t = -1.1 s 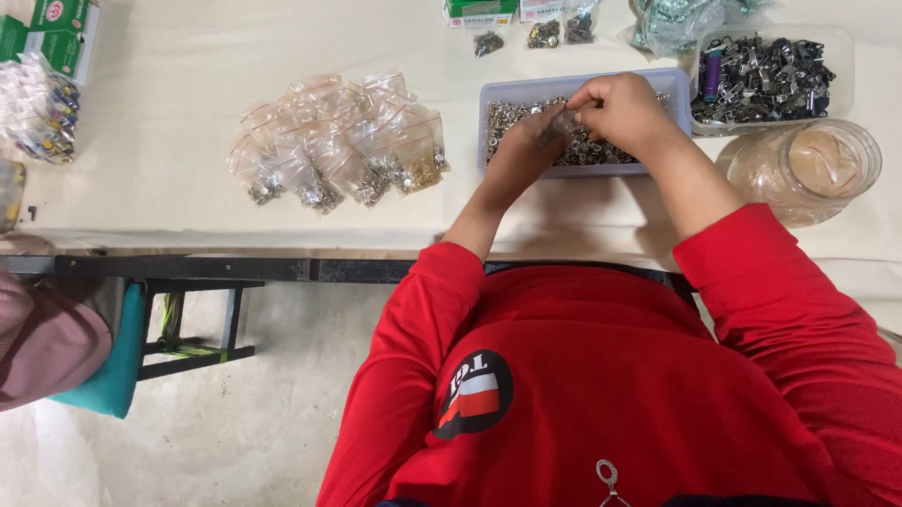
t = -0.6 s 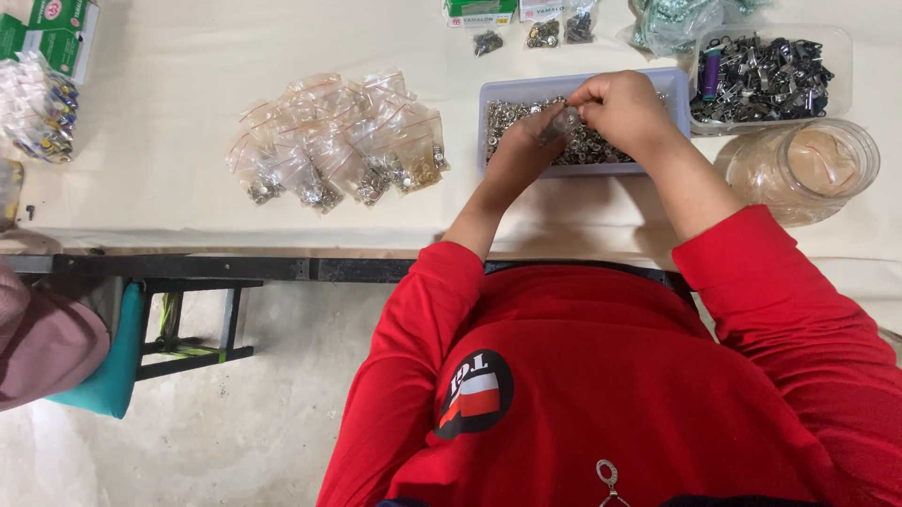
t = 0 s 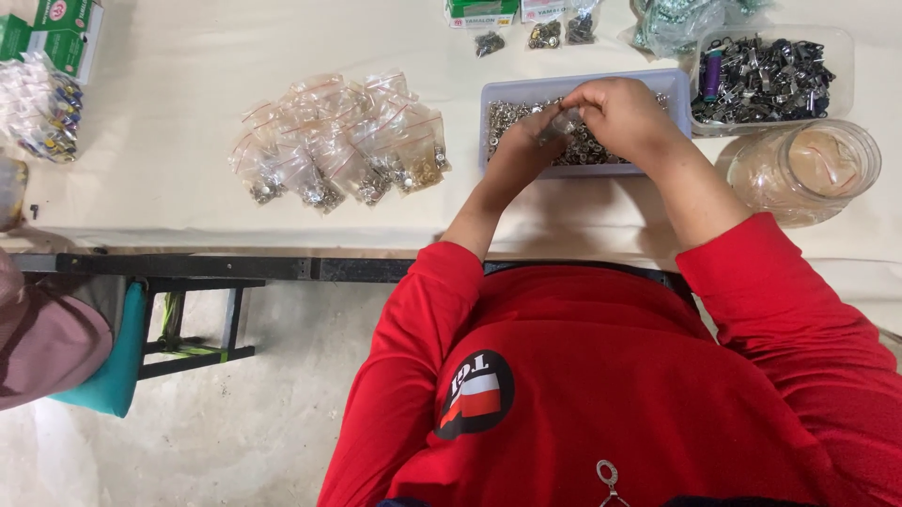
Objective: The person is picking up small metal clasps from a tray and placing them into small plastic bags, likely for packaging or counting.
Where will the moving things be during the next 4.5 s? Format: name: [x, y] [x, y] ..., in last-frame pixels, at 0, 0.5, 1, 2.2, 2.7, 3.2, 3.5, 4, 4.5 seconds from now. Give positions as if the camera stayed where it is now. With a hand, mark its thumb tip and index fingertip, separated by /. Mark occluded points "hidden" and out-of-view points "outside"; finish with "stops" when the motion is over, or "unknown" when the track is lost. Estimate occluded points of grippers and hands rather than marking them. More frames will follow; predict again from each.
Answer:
small clear zip bag with metal clasps: [558, 125] [554, 126] [562, 127] [302, 189] [302, 168] [316, 161] stops
left hand: [564, 141]/[572, 111] [546, 110]/[565, 81] [567, 153]/[578, 128] [319, 210]/[289, 193] [317, 190]/[290, 177] [332, 182]/[289, 183] [337, 163]/[293, 168] [323, 156]/[286, 162] [445, 159]/[394, 134]
right hand: [589, 108]/[566, 105] [571, 120]/[566, 113] [579, 114]/[579, 113] [685, 195]/[673, 165] [716, 187]/[707, 158] [850, 151]/[837, 139] [800, 174]/[796, 155] unknown

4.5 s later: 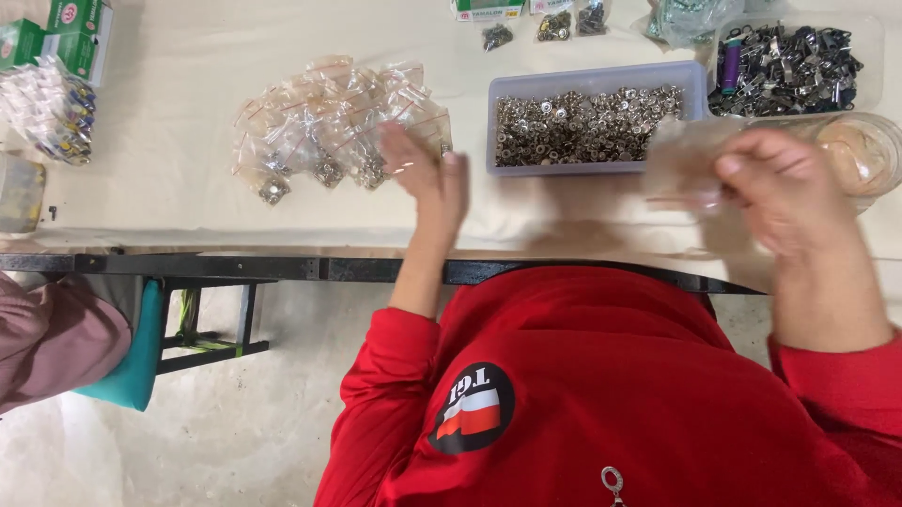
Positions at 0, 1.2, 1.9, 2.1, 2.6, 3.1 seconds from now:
small empty clear zip bag: [686, 165] [589, 216] [575, 243] [562, 247] [555, 248] [535, 160]
left hand: [456, 154]/[405, 128] [573, 206]/[572, 201] [584, 226]/[589, 230] [578, 219]/[589, 222] [574, 250]/[592, 224] [544, 166]/[553, 131]
right hand: [729, 157]/[739, 147] [615, 194]/[608, 176] [600, 230]/[589, 223] [595, 236]/[585, 230] [587, 242]/[569, 245] [652, 122]/[634, 124]

